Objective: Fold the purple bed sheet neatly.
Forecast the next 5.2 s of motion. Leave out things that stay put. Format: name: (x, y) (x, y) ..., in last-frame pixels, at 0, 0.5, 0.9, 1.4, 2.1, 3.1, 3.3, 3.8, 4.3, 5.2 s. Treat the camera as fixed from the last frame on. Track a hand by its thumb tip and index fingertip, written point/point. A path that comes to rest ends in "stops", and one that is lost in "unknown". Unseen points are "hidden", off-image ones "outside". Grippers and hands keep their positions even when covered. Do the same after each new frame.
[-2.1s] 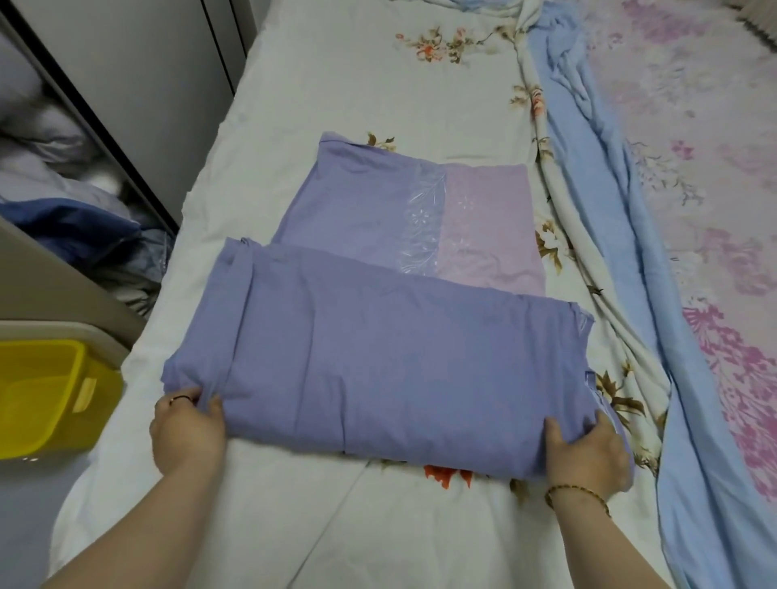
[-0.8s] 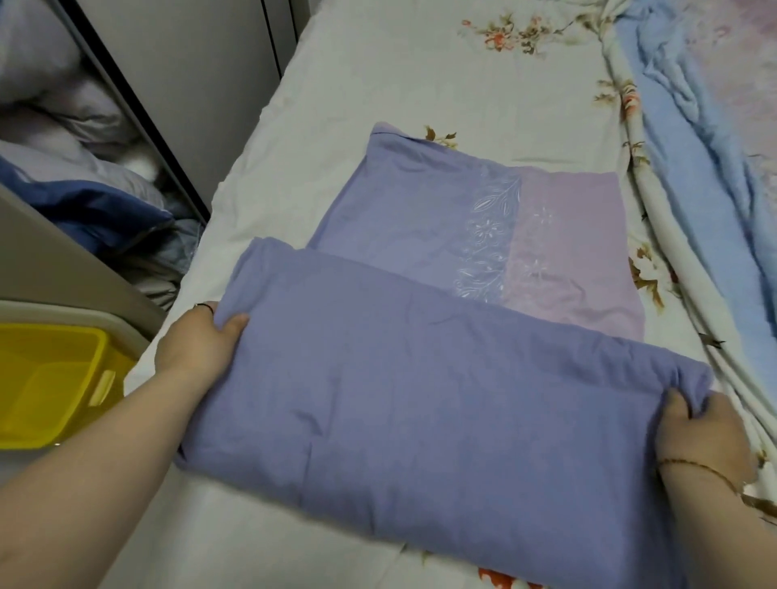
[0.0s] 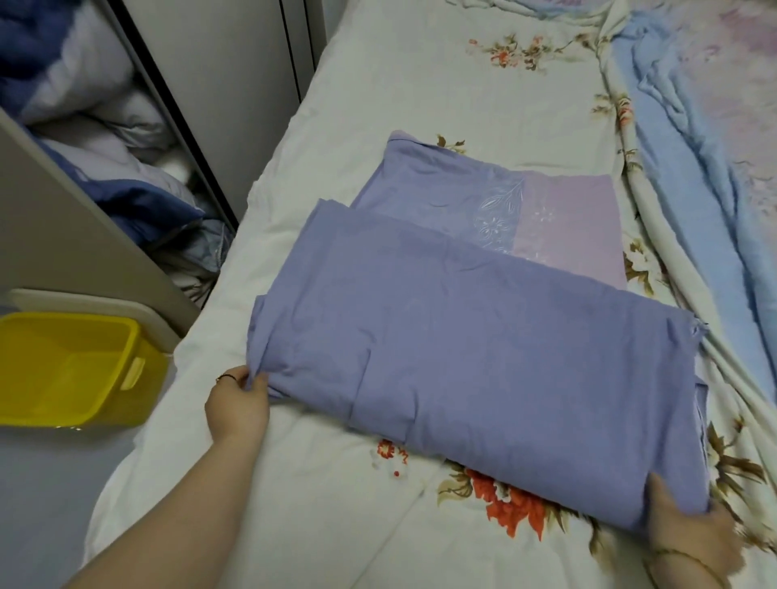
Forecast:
purple bed sheet: (480, 328) (479, 330) (475, 322) (474, 335) (448, 476) (469, 531) outside outside (434, 412) (423, 405)
left hand: (260, 370)/(254, 366) (240, 372)/(243, 381) (248, 306)/(237, 330) (279, 340)/(296, 354) (124, 520)/(159, 498) (217, 579)/(231, 541) outside outside/(91, 581) (333, 323)/(308, 290) (364, 395)/(335, 367)
right hand: (625, 449)/(668, 493) (680, 476)/(698, 485) (689, 468)/(708, 477) (623, 484)/(597, 490) outside outside outside outside (587, 376)/(609, 344) (668, 491)/(650, 496)

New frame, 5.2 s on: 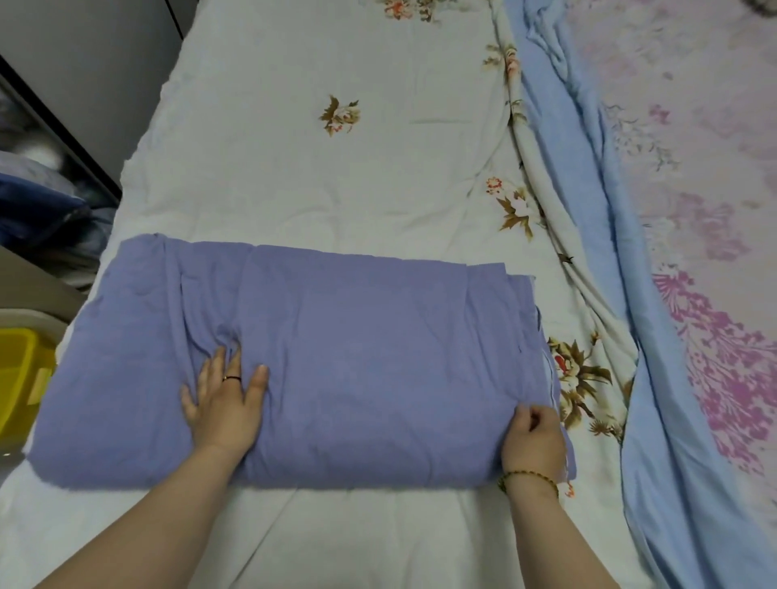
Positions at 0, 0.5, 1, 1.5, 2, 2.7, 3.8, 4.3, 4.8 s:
purple bed sheet: (316, 364) (318, 364) (317, 368) (320, 368) (323, 369) (331, 369) (299, 373) (293, 378) (285, 366)
left hand: (257, 364)/(228, 343) (246, 372)/(224, 347) (265, 330)/(244, 301) (316, 375)/(287, 352) (322, 418)/(292, 368) (80, 436)/(68, 446) (55, 400)/(87, 429) (34, 434)/(24, 475) (83, 229)/(96, 250)
right hand: (527, 402)/(517, 409) (570, 401)/(559, 409) (511, 247)/(515, 263) (563, 402)/(558, 419) (583, 429)/(565, 450) (314, 384)/(341, 344) (308, 385)/(339, 346) (327, 389)/(357, 348) (307, 340)/(333, 303)

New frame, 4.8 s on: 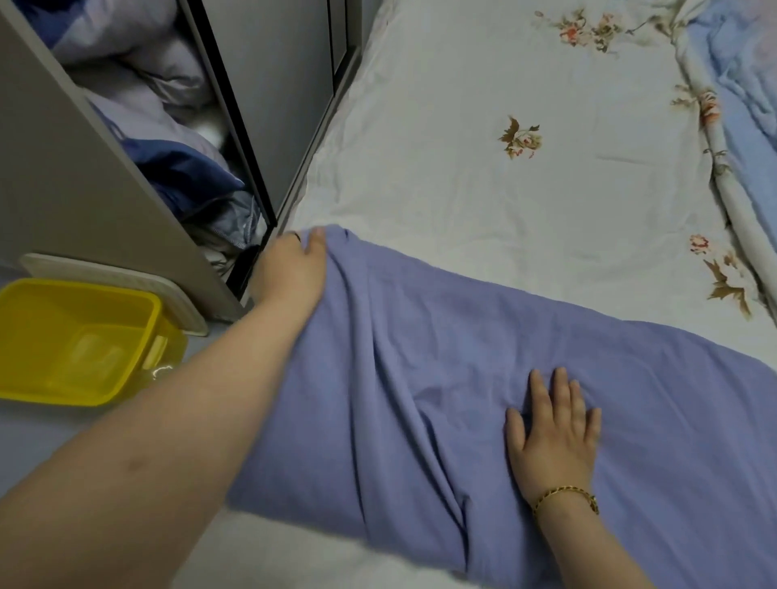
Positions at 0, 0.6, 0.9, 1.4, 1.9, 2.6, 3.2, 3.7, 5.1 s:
purple bed sheet: (498, 425) (479, 407) (480, 413) (520, 435) (598, 476) (719, 497) (693, 481) (661, 465) (670, 479)
left hand: (310, 228)/(302, 248) (323, 219)/(308, 233) (301, 234)/(285, 254) (319, 418)/(256, 407) (417, 461)/(379, 397) (640, 437)/(607, 380) (757, 473)/(609, 387) (728, 474)/(597, 377) (640, 492)/(556, 452)
right hand: (511, 395)/(541, 356) (497, 391)/(512, 399) (499, 390)/(513, 379) (475, 430)/(485, 397) (469, 421)/(459, 413) outside outside (730, 419)/outside (758, 546)/outside

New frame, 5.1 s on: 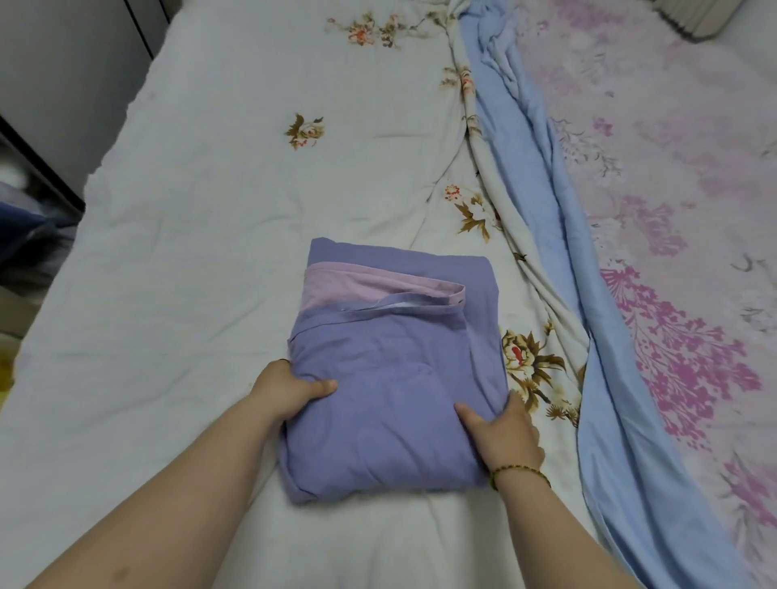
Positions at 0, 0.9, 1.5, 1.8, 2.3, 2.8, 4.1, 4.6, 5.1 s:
purple bed sheet: (395, 370) (372, 378) (196, 425) (201, 432) (179, 422) (334, 385) (248, 416) (324, 409) (365, 400)
left hand: (348, 383)/(313, 376) (368, 452)/(378, 412) (18, 567)/(25, 554) outside (22, 497)/(41, 453) (322, 481)/(332, 430) (109, 412)/(116, 389) (321, 489)/(338, 360) (353, 354)/(326, 298)
right hand: (457, 400)/(507, 391) (475, 368)/(474, 379) (85, 423)/(125, 373) (16, 462)/(89, 390) (58, 369)/(67, 372) (316, 367)/(345, 339) (220, 392)/(242, 348) (370, 316)/(339, 346) (396, 360)/(410, 315)

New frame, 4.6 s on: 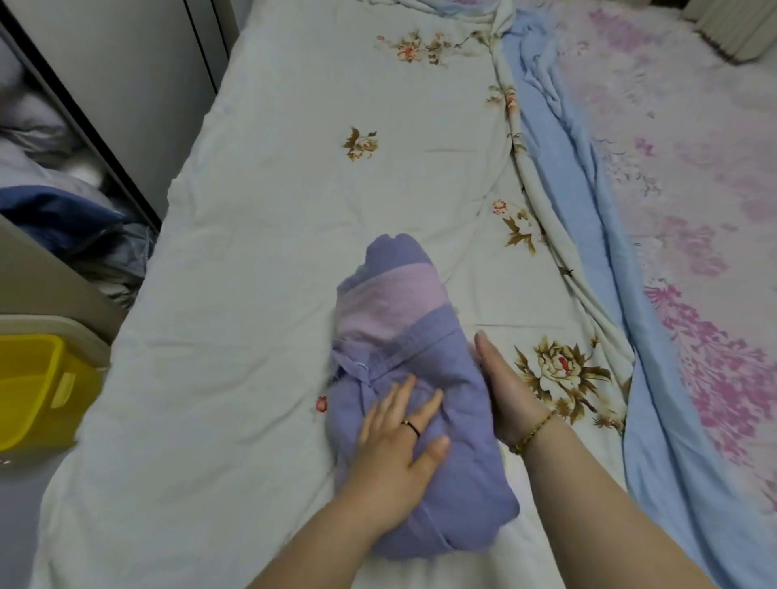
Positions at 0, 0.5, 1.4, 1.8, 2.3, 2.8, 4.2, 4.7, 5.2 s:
purple bed sheet: (419, 401) (434, 397) (436, 401) (447, 405) (445, 403) (450, 406) (527, 404) (219, 551) outside
left hand: (446, 463)/(423, 359) (430, 355)/(399, 303) (431, 364)/(398, 340) (404, 350)/(402, 355) (453, 349)/(440, 268) (445, 344)/(413, 305) (364, 320)/(430, 327) outside/(9, 347) outside
right hand: (458, 321)/(420, 347) (462, 363)/(469, 322) (480, 370)/(510, 339) (489, 438)/(511, 409) (486, 443)/(550, 442) (497, 466)/(486, 456) (636, 417)/(580, 394) outside/(425, 583) outside

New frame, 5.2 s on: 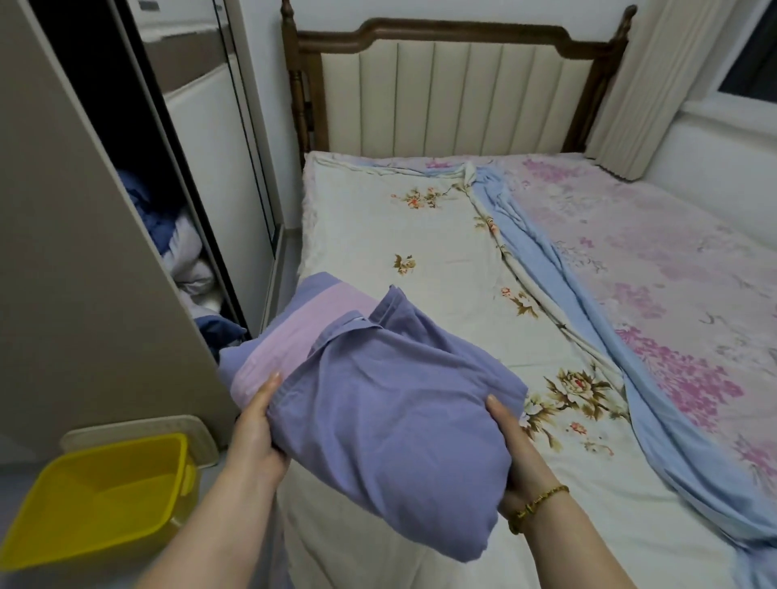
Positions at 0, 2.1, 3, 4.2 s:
purple bed sheet: (382, 407) (84, 476) (106, 504) (117, 510)
left hand: (283, 370)/(298, 375) (38, 479)/(50, 483) (75, 522)/(60, 528) (110, 524)/(111, 488)
right hand: (484, 392)/(456, 404) (122, 459)/(144, 460) (150, 485)/(163, 472) (149, 523)/(147, 501)

